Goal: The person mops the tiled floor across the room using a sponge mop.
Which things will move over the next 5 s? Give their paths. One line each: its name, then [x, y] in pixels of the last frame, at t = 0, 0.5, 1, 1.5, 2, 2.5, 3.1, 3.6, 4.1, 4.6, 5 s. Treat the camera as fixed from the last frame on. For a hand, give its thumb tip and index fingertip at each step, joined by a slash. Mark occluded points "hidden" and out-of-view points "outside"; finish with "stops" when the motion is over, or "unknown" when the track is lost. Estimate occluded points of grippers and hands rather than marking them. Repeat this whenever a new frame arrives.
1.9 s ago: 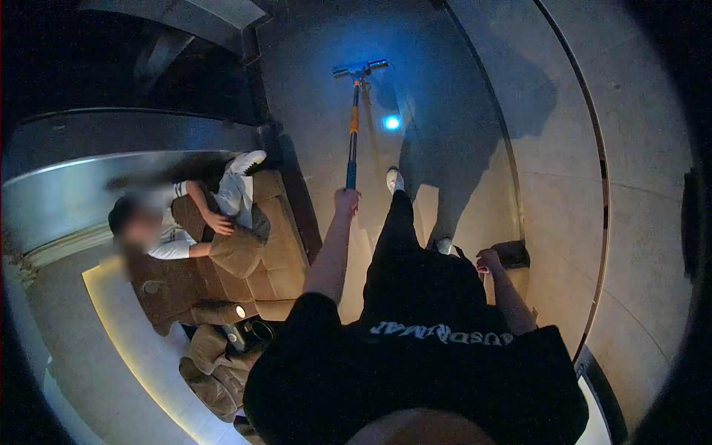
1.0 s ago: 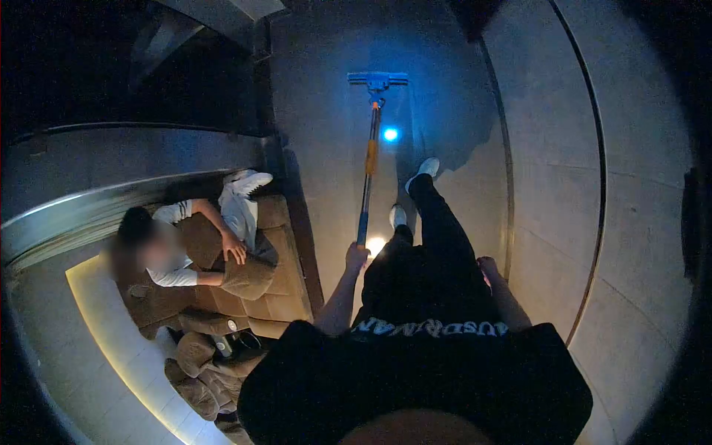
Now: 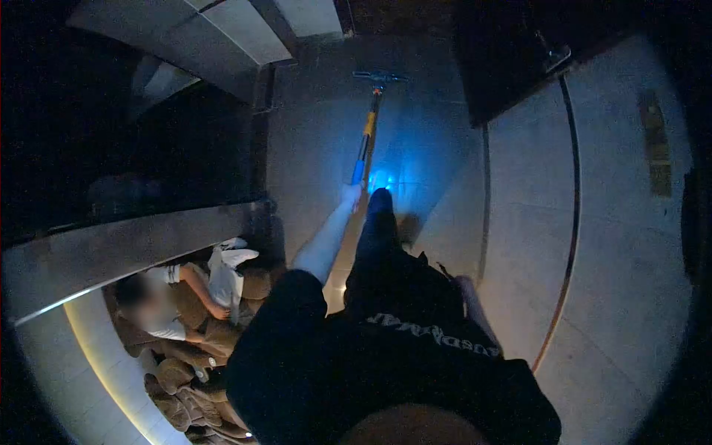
sponge mop with orange and teal handle: [369, 123] [386, 47] [417, 81] [443, 137] [440, 241] [409, 310] [368, 337] [352, 365] [351, 398] [363, 417] [351, 425]
left hand: [361, 184]/[357, 193] [419, 90]/[417, 92] [446, 140]/[440, 137] [467, 227]/[459, 223] [459, 333]/[452, 333] [413, 392]/[408, 393] [360, 409]/[356, 409] [340, 427]/[337, 424] outside/[335, 443] outside outside
right hand: [453, 280]/[452, 281] [457, 177]/[456, 178] [464, 123]/[464, 129] [435, 158]/[438, 163] [431, 256]/[435, 256] [406, 315]/[411, 320] [373, 335]/[377, 338] [352, 363]/[354, 367] [348, 396]/[350, 397] [356, 414]/[357, 416] [344, 427]/[345, 427]

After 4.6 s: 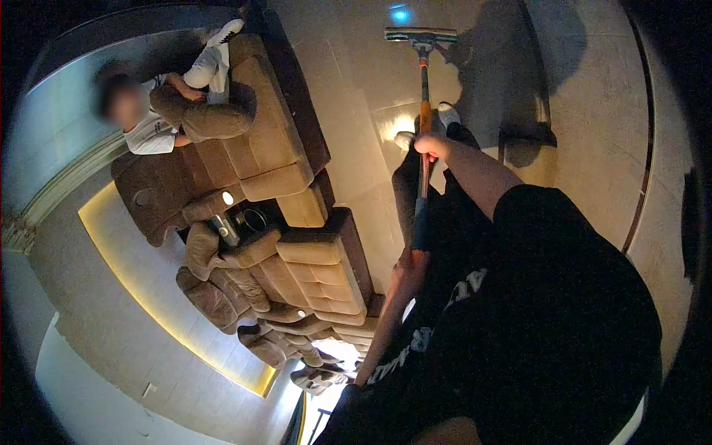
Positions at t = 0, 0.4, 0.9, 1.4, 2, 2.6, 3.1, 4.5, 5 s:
sponge mop with orange and teal handle: [425, 118] [414, 183] [415, 241] [434, 285] [429, 322] [430, 346] [438, 363] [427, 381] [439, 391]
left hand: [426, 253]/[415, 253] [399, 298]/[391, 292] [400, 333]/[394, 326] [423, 358]/[418, 355] [419, 374]/[416, 370] [421, 387]/[419, 383] [428, 396]/[427, 394] [424, 390]/[424, 391] [442, 390]/[442, 390]
right hand: [417, 149]/[422, 156] [406, 206]/[409, 210] [409, 251]/[413, 247] [426, 287]/[430, 284] [426, 320]/[427, 319] [428, 345]/[429, 343] [434, 362]/[435, 359] [423, 382]/[423, 380] [438, 410]/[438, 406]

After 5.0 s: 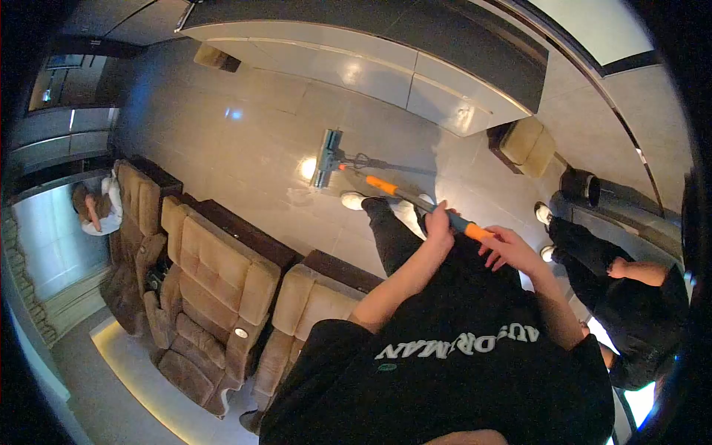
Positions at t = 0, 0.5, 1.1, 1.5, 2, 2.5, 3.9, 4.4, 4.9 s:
sponge mop with orange and teal handle: [382, 186] [366, 175] [221, 154] [265, 214] [328, 250] [327, 253] [282, 234] [216, 213] [346, 275]
left hand: [447, 205]/[449, 208] [429, 197]/[430, 199] [252, 166]/[256, 168] [300, 244]/[302, 246] [387, 284]/[386, 286] [393, 286]/[388, 292] [353, 265]/[349, 267] [257, 235]/[255, 241] [408, 318]/[409, 319]
right hand: [487, 240]/[484, 239] [461, 214]/[466, 223] [254, 178]/[261, 184] [433, 220]/[438, 222] [466, 210]/[466, 211] [445, 219]/[445, 220] [423, 200]/[424, 202] [400, 197]/[402, 199] [483, 215]/[483, 217]

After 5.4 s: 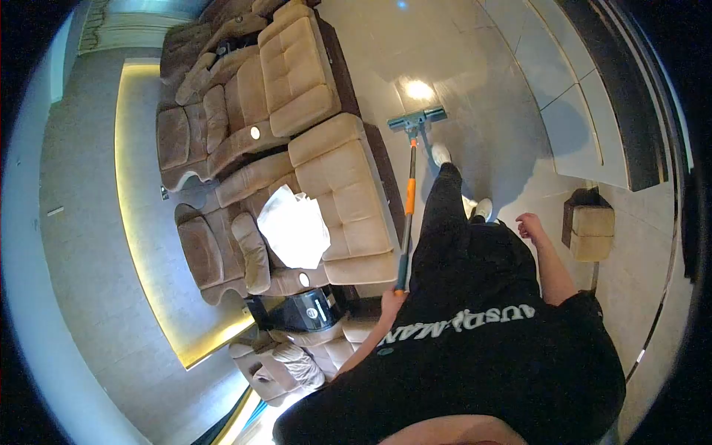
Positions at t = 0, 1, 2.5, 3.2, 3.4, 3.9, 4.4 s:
sponge mop with orange and teal handle: [411, 196] [355, 134] [511, 218] [488, 222] [485, 169] [467, 89] [487, 194]
left hand: [403, 294]/[401, 293] [350, 210]/[350, 209] [353, 208]/[362, 193] [390, 184]/[390, 183] [350, 162]/[351, 160] [360, 261]/[363, 265] [369, 186]/[371, 188]
right hand: [520, 221]/[518, 221] [513, 297]/[515, 299] [540, 297]/[543, 301] [493, 320]/[496, 324] [507, 258]/[509, 263] [496, 152]/[502, 156] [493, 295]/[495, 301]

